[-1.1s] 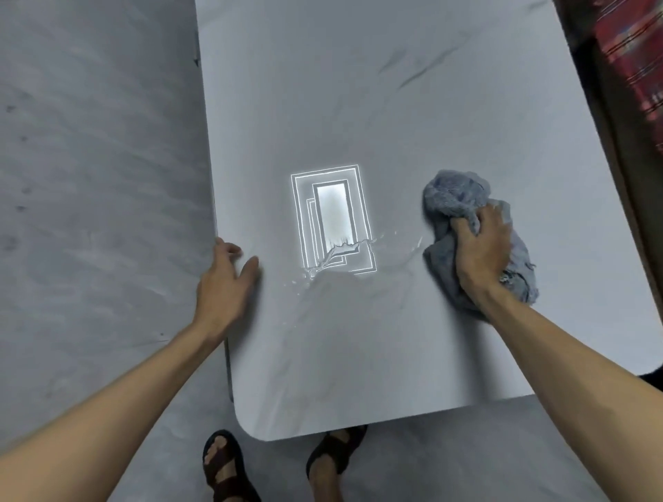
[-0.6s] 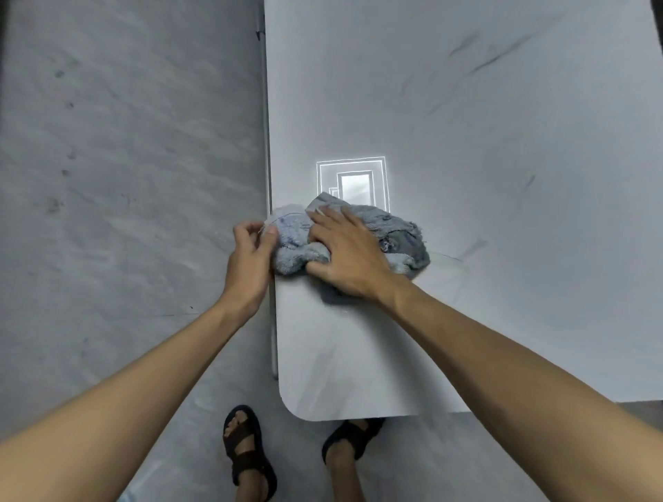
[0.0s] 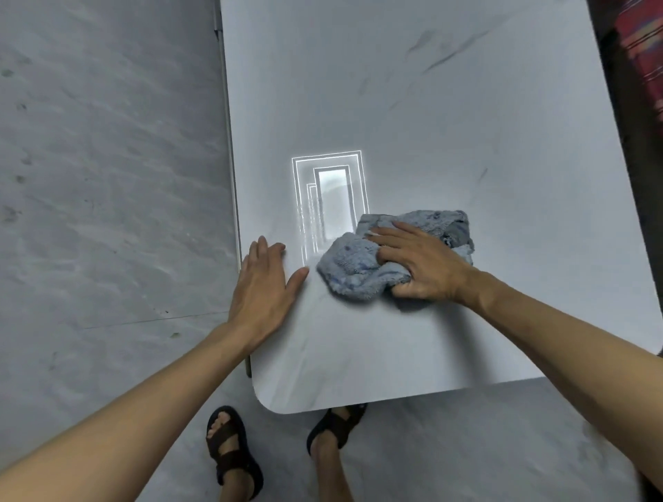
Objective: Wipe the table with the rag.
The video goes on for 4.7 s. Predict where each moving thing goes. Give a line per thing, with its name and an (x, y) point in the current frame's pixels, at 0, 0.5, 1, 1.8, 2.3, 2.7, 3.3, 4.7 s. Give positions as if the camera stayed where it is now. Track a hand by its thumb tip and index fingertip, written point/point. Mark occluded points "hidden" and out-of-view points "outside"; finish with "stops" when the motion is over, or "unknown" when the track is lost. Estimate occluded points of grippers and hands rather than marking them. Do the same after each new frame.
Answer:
blue-gray cloth rag: (394, 256) (520, 281) (320, 296) (561, 324) (361, 351) (345, 382) (513, 282) (401, 319)
left hand: (302, 267)/(281, 247) (295, 262)/(278, 248) (251, 278)/(240, 264) (341, 312)/(323, 301) (261, 303)/(259, 286) (301, 322)/(293, 310) (306, 288)/(302, 276) (303, 274)/(294, 261)
right hand: (397, 290)/(388, 268) (510, 258)/(517, 268) (278, 326)/(285, 297) (544, 319)/(564, 292) (316, 347)/(347, 312) (349, 426)/(320, 389) (481, 255)/(518, 245) (397, 354)/(377, 318)

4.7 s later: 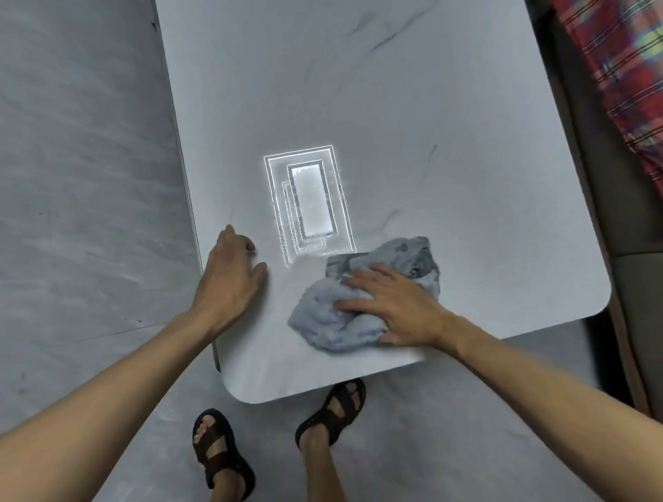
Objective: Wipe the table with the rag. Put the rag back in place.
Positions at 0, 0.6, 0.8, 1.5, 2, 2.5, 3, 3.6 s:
blue-gray cloth rag: (363, 295) (344, 209) (336, 261) (173, 391) outside hidden hidden outside
left hand: (261, 260)/(251, 248) (251, 256)/(251, 246) (231, 253)/(230, 238) (135, 444)/(143, 404) outside unknown
right hand: (362, 329)/(340, 296) (300, 220)/(307, 190) (322, 291)/(311, 258) (158, 394)/(154, 350) outside unknown

